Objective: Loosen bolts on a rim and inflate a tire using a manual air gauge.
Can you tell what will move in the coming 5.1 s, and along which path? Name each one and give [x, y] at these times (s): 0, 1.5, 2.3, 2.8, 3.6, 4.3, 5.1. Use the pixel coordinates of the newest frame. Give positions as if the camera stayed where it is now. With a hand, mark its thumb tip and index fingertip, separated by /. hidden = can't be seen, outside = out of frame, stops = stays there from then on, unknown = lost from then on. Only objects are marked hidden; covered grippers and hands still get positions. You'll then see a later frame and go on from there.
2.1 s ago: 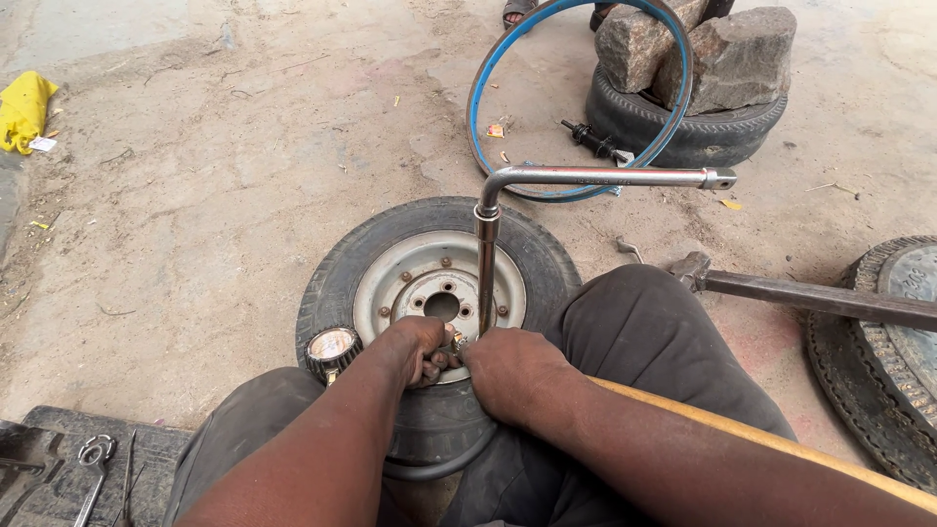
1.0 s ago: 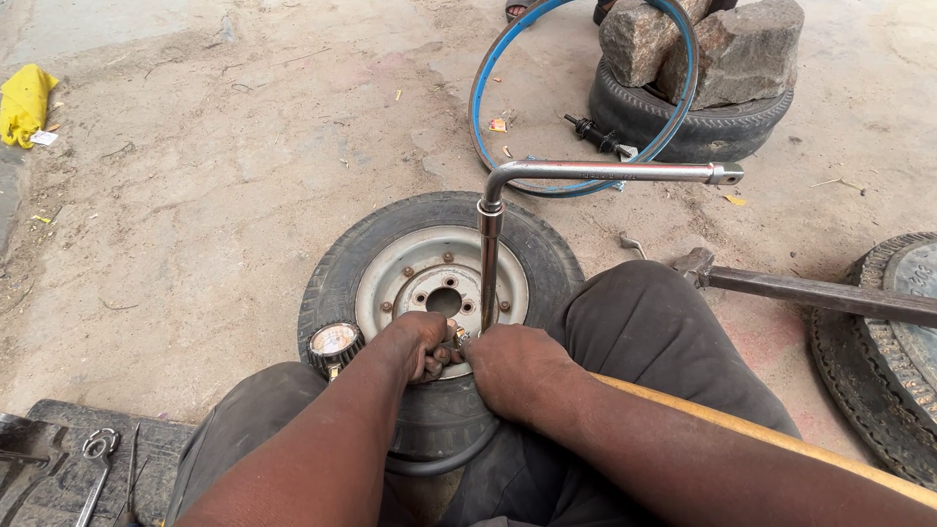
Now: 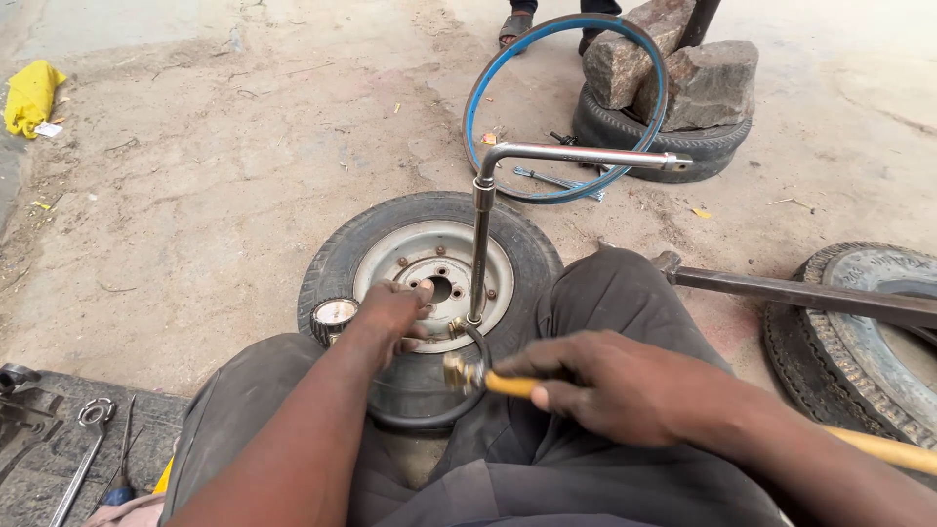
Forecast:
L-shaped chrome socket wrench: [485, 186] [485, 186] [485, 186] [485, 186] [485, 186] [485, 186] [461, 164]
dial pressure gauge with black hose: [335, 316] [366, 290] [383, 301] [384, 311] [81, 388] outside [131, 400]
yellow air hose with brass chuck: [520, 386] [586, 458] stops
left hand: [428, 286]/[418, 298] [403, 313]/[352, 275] [400, 336]/[364, 273] [404, 351]/[372, 283] [135, 361]/[97, 381] outside [517, 169]/[497, 170]
right hand: [535, 395]/[504, 371] [416, 321]/[434, 312] [444, 339]/[455, 325] [444, 346]/[449, 331] [448, 365]/[467, 354] [472, 400]/[486, 381] [559, 163]/[599, 185]

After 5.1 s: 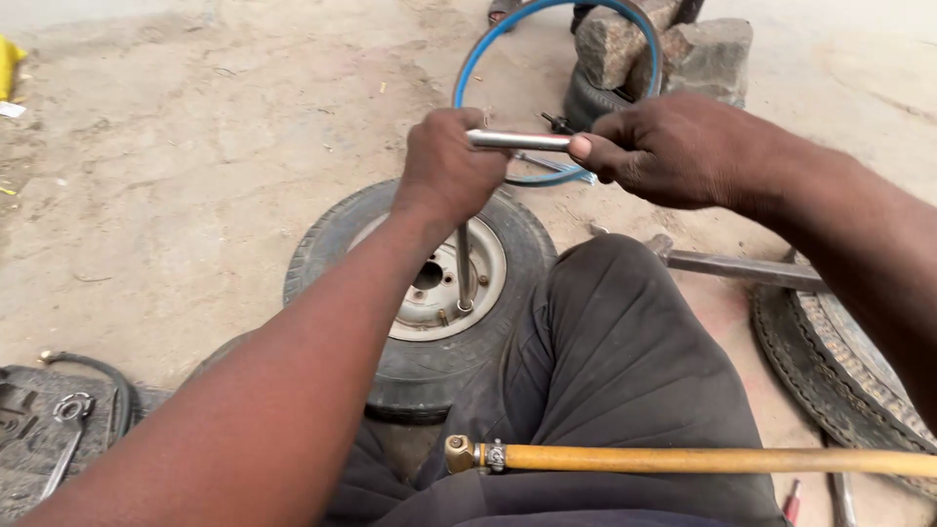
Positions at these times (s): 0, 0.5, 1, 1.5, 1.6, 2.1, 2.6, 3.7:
L-shaped chrome socket wrench: [471, 146] [467, 134] [464, 113] [487, 96] [483, 90] [491, 97] [492, 89] [475, 72]
left hand: [532, 153]/[510, 153] [521, 109]/[483, 148] [513, 106]/[481, 134] [527, 70]/[515, 130] [524, 69]/[518, 124] [523, 82]/[517, 127] [540, 84]/[524, 129] [510, 77]/[503, 103]
right hand: [580, 147]/[621, 171] [583, 144]/[617, 167] [578, 132]/[622, 153] [592, 121]/[638, 125] [595, 124]/[639, 125] [598, 132]/[637, 145] [571, 115]/[626, 159] [548, 120]/[576, 143]

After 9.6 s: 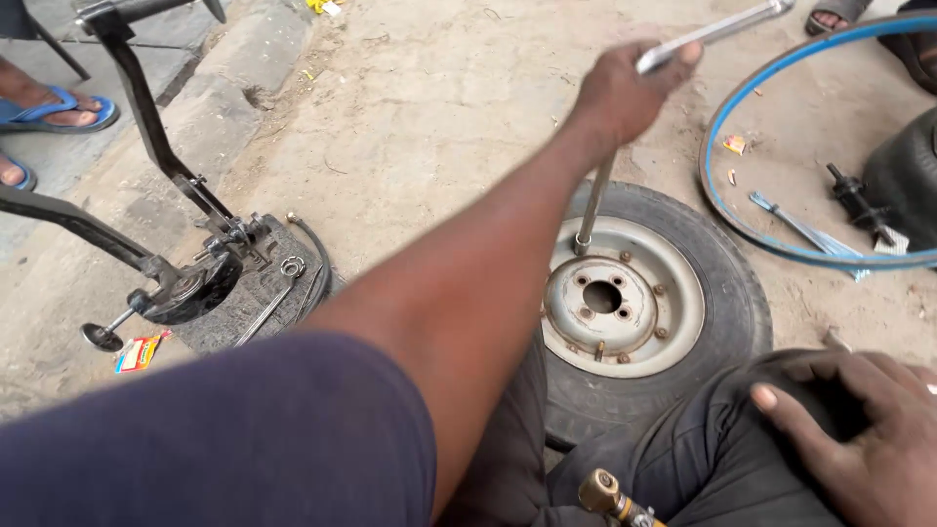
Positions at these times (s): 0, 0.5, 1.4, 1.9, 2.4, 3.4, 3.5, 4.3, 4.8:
L-shaped chrome socket wrench: [641, 70] [590, 89] [626, 111] [602, 131] [613, 90] [630, 78] [638, 52] [597, 130] [609, 142]
left hand: [701, 52]/[664, 62] outside [690, 95]/[645, 132] [646, 155]/[622, 144] [622, 98]/[626, 77] [691, 34]/[657, 83] [703, 2]/[664, 62] [639, 84]/[618, 134] [674, 133]/[656, 153]
right hand: [763, 394]/[797, 372] [772, 385]/[802, 378] [762, 373]/[797, 365] [660, 75]/[680, 29] [648, 80]/[673, 56] [799, 21]/outside [843, 157]/[889, 145] [762, 482]/[803, 461] [782, 475]/[826, 456]

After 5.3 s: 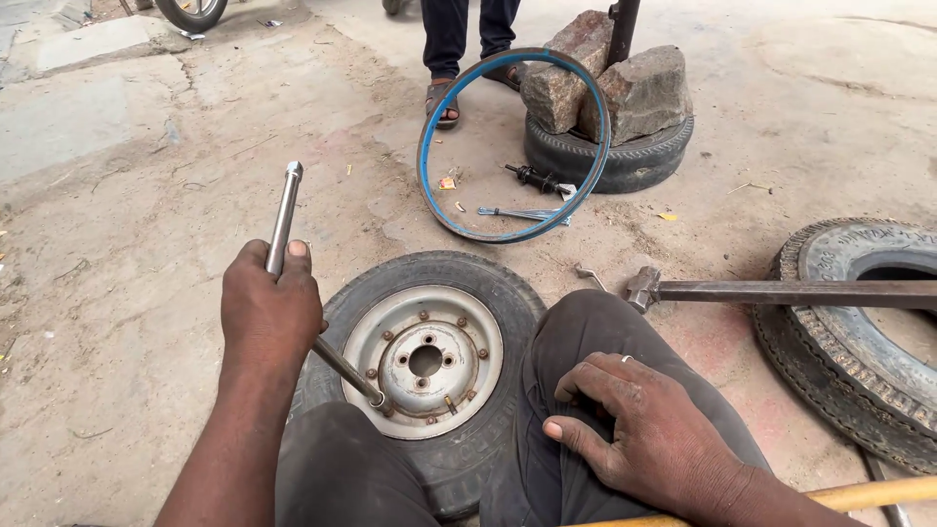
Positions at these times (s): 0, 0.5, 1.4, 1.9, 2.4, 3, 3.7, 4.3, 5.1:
L-shaped chrome socket wrench: [275, 271] [275, 296] [317, 288] [293, 281] [272, 300] [278, 303] [285, 299] [293, 295] [295, 278]
left hand: [299, 243]/[303, 276] [285, 267]/[285, 290] [343, 254]/[345, 280] [327, 253]/[334, 273] [297, 272]/[305, 286] [325, 283]/[336, 287] [331, 274]/[340, 282] [343, 265]/[340, 285] [352, 273]/[317, 273]
right hand: [552, 434]/[563, 395] [550, 434]/[560, 397] [523, 443]/[542, 404] [527, 444]/[545, 409] [533, 438]/[551, 405] [534, 443]/[550, 409] stops

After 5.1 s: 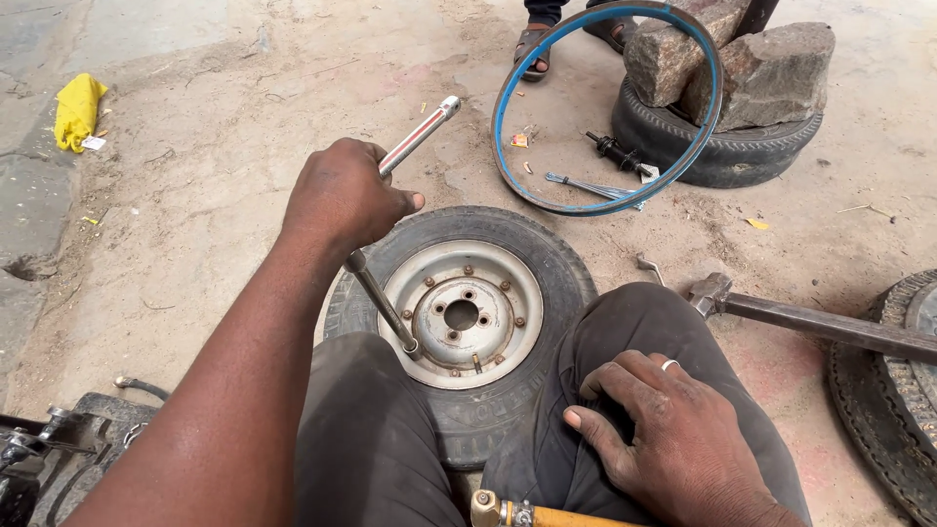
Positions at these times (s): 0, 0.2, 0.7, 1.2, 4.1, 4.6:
L-shaped chrome socket wrench: [366, 198] [357, 191] [359, 194] [361, 193] [358, 247] [358, 247]
right hand: [573, 422]/[596, 394] [572, 424]/[592, 398] [572, 424]/[593, 398] [493, 195]/[520, 143] unknown

